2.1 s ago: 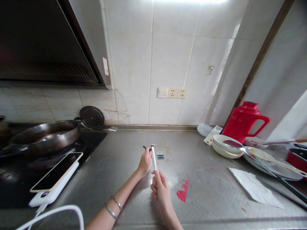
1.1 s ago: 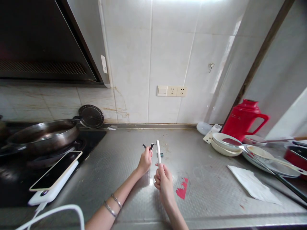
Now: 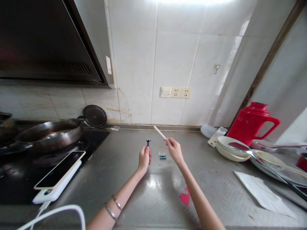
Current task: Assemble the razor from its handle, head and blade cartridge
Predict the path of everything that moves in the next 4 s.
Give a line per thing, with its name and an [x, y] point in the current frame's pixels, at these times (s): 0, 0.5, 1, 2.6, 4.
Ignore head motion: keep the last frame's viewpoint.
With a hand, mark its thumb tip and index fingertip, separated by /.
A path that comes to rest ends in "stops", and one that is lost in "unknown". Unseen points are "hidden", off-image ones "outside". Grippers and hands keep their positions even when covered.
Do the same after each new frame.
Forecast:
white toothbrush: [161, 134] [155, 143] [156, 145] [165, 142] [159, 161]
right hand: [166, 139]/[164, 143] [158, 143]/[162, 150] [160, 145]/[163, 151] [170, 143]/[170, 146] [159, 164]/[160, 166]

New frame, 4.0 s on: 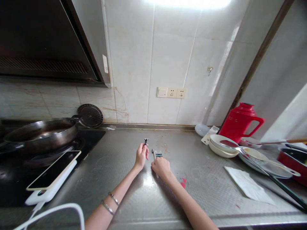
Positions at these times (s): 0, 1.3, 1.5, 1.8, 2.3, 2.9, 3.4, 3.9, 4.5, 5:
black and silver razor handle: [145, 143] [148, 146] [148, 146] [148, 146] [148, 146] [148, 146] [149, 147] [152, 150] stops
black and green razor blade cartridge: [159, 154] [159, 154] [158, 154] [158, 153] [158, 154] [158, 153] [157, 146] [155, 144] stops
left hand: [147, 145]/[148, 146] [149, 147]/[151, 148] [149, 147]/[151, 148] [149, 147]/[150, 148] [148, 147]/[150, 148] [148, 147]/[150, 148] [150, 149]/[150, 148] [155, 152]/[151, 152] stops
right hand: [155, 162]/[156, 164] [159, 152]/[156, 152] [160, 154]/[159, 155] [160, 154]/[159, 155] [160, 153]/[159, 155] [161, 153]/[159, 155] [159, 147]/[157, 148] [159, 144]/[157, 144] [157, 144]/[154, 144] [157, 145]/[154, 145]

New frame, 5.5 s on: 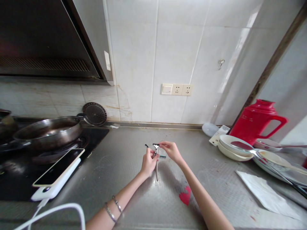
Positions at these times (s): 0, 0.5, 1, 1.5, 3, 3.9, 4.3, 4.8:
black and silver razor handle: [155, 152] [155, 152] [155, 152] [153, 147] [153, 158] [153, 160] stops
black and green razor blade cartridge: [156, 144] [156, 145] [156, 145] [156, 142] [152, 150] stops
left hand: [159, 154]/[154, 154] [159, 154]/[154, 154] [160, 154]/[155, 154] [156, 149]/[154, 149] [146, 145]/[149, 147] [144, 148]/[145, 146] [148, 148]/[148, 144] [150, 143]/[148, 141]
right hand: [160, 145]/[158, 145] [160, 145]/[158, 146] [160, 146]/[157, 147] [163, 141]/[160, 142] [154, 158]/[155, 165] [161, 148]/[163, 155] [166, 147]/[167, 153] [165, 145]/[166, 151]

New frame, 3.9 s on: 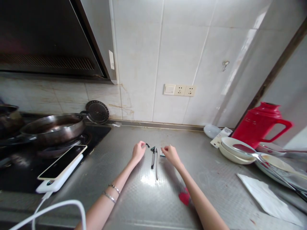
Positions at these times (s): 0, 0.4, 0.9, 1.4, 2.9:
dark razor blade cartridge: [148, 146] [147, 145] [148, 141] [157, 148] [158, 148]
left hand: [145, 147]/[146, 145] [149, 147]/[149, 143] [151, 142]/[149, 140] [156, 145]/[156, 147] [154, 146]/[153, 147]
right hand: [162, 148]/[163, 155] [167, 146]/[167, 153] [166, 145]/[167, 151] [160, 149]/[158, 146] [162, 150]/[161, 150]

